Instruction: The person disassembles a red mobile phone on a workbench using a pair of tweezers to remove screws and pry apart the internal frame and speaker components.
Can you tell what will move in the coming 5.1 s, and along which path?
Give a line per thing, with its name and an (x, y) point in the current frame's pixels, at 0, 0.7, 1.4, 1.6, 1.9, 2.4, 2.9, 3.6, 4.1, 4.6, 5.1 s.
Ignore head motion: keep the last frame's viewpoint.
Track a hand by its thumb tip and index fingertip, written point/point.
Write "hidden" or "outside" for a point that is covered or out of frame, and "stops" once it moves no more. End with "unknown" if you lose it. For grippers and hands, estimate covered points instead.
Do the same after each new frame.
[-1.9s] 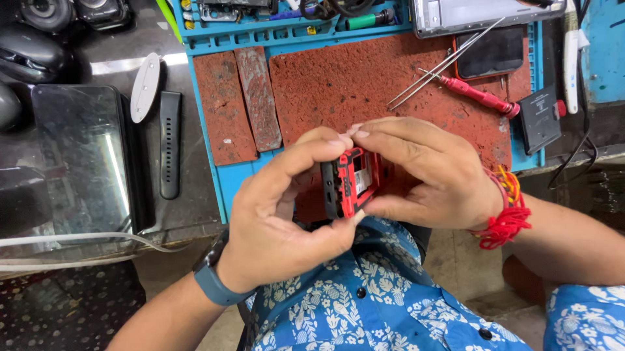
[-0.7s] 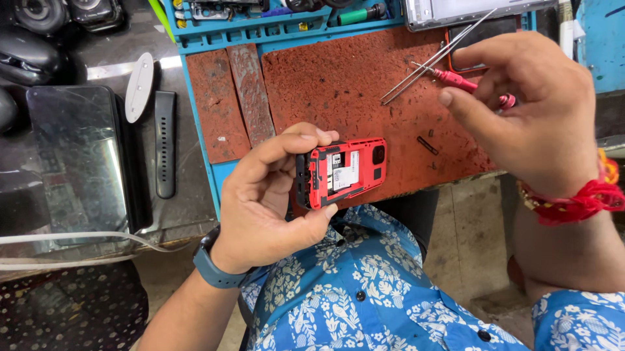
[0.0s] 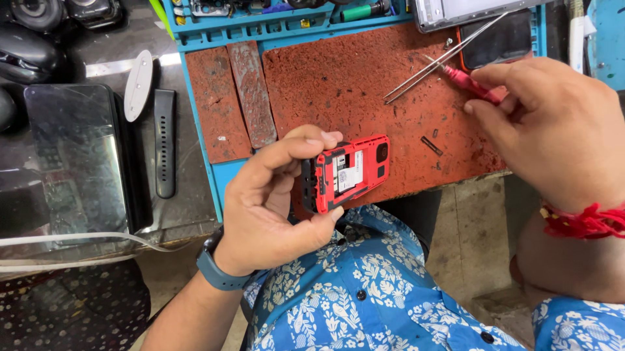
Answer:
metal tweezers: (442, 59) (442, 59) (439, 58) (448, 58) (519, 110) (451, 162) (443, 139) (461, 168) (429, 217) (417, 223) (421, 221)
left hand: (337, 219)/(314, 156) (339, 224)/(316, 162) (340, 218)/(317, 161) (339, 219)/(321, 167) (334, 208)/(309, 149) (324, 207)/(301, 150) (323, 207)/(298, 153) (327, 207)/(302, 161) (329, 207)/(299, 165) stops
right hand: (474, 107)/(480, 82) (445, 82)/(451, 53) (410, 85)/(418, 70) (430, 76)/(439, 60) (492, 112)/(535, 81) (415, 177)/(437, 154) (422, 153)/(445, 98) (416, 179)/(438, 163) (386, 199)/(417, 192) (376, 201)/(402, 197) (379, 202)/(406, 199)

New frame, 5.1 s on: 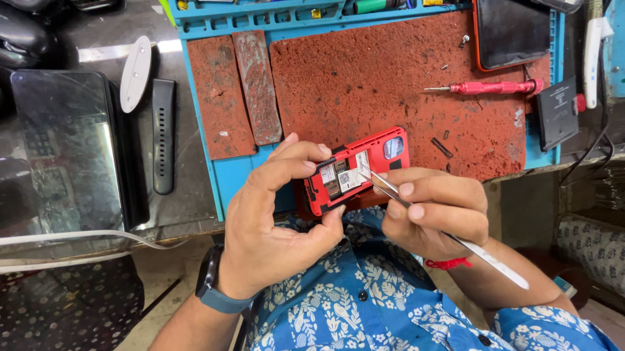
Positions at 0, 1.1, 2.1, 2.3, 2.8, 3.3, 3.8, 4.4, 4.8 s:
metal tweezers: (442, 229) (452, 169) (483, 170) (479, 164) (480, 161) (469, 202) (448, 229) (459, 201) (464, 165)
left hand: (338, 209)/(311, 166) (338, 207)/(308, 169) (343, 212)/(309, 177) (343, 212)/(307, 178) (343, 212)/(310, 177) (345, 214)/(307, 176) (343, 214)/(304, 174) (343, 214)/(305, 177) (344, 216)/(307, 181)
right hand: (390, 203)/(421, 202) (416, 179)/(470, 153) (400, 177)/(425, 154) (402, 176)/(417, 154) (400, 171)/(416, 152) (386, 183)/(404, 170) (374, 193)/(393, 185) (374, 183)/(389, 174) (379, 171)/(389, 162)

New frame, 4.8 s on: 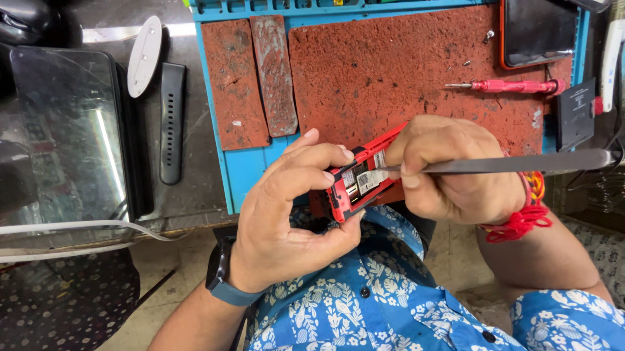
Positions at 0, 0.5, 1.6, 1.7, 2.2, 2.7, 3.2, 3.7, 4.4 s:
metal tweezers: (493, 165) (487, 153) (480, 134) (485, 128) (496, 115) (480, 127) (483, 133) (478, 118) (469, 119)
right hand: (399, 166)/(414, 158) (406, 179)/(414, 168) (399, 165)/(406, 152) (403, 163)/(411, 148) (442, 155)/(440, 133) (423, 155)/(422, 149) (423, 157)/(420, 149) (423, 149)/(417, 149) (422, 152)/(412, 153)

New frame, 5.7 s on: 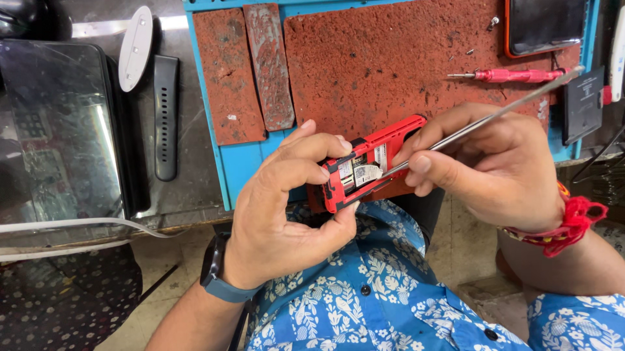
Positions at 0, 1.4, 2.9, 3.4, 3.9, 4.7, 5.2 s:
red and black mobile phone: (372, 163) (395, 174) (417, 181) (394, 147) (399, 150) (386, 150) (394, 180)
metal tweezers: (480, 123) (468, 91) stops
left hand: (355, 205)/(324, 171) (368, 218)/(353, 213) (383, 218)/(397, 192) (404, 179)/(356, 95) (431, 179)/(383, 106) (413, 182)/(367, 117) (377, 214)/(376, 151)
right hand: (421, 158)/(416, 150) (439, 161)/(472, 150) (436, 198)/(465, 148) (424, 171)/(422, 135) (431, 170)/(440, 127) (415, 166)/(436, 126) (419, 179)/(466, 112)

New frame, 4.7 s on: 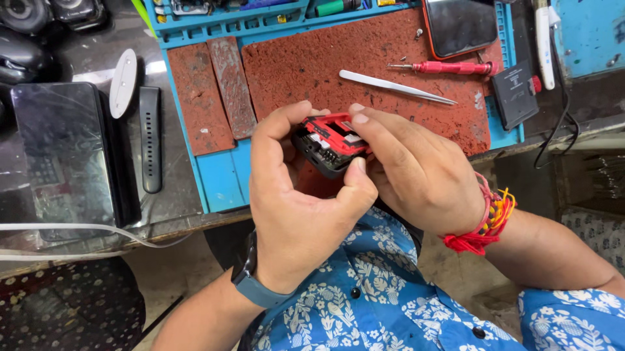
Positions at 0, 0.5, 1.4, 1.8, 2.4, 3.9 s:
red and black mobile phone: (332, 141) (342, 166) (394, 160) (382, 168) (381, 171) (361, 146)
left hand: (360, 167)/(307, 115) (340, 202)/(315, 139) (387, 236)/(409, 222) (377, 224)/(355, 126) (375, 217)/(368, 127) (350, 196)/(350, 123)
right hand: (368, 157)/(363, 114) (379, 170)/(396, 103) (392, 181)/(406, 94) (377, 185)/(412, 90) (367, 235)/(402, 103) (354, 201)/(370, 100)

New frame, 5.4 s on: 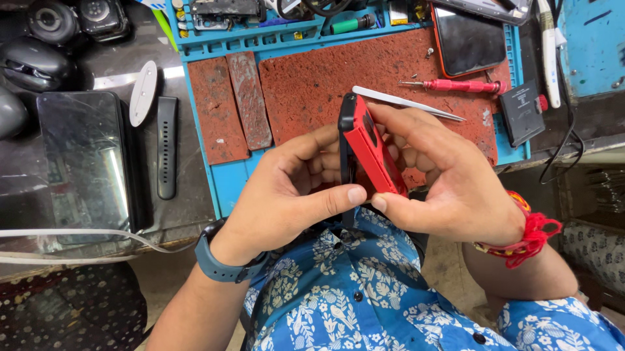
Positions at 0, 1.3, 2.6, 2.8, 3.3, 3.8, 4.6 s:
red and black mobile phone: (366, 151) (378, 159) (361, 148) (374, 162) (361, 181) (359, 181) (355, 176)
left hand: (358, 195)/(365, 124) (355, 196)/(384, 162) (354, 187)/(377, 159) (357, 196)/(377, 169) (347, 231)/(334, 140) (343, 222)/(336, 139) (345, 218)/(340, 150)
right hand: (380, 201)/(370, 108) (419, 232)/(438, 163) (413, 160)/(395, 131) (428, 177)/(397, 133) (367, 232)/(369, 135) (371, 233)/(368, 141) (372, 233)/(369, 142)

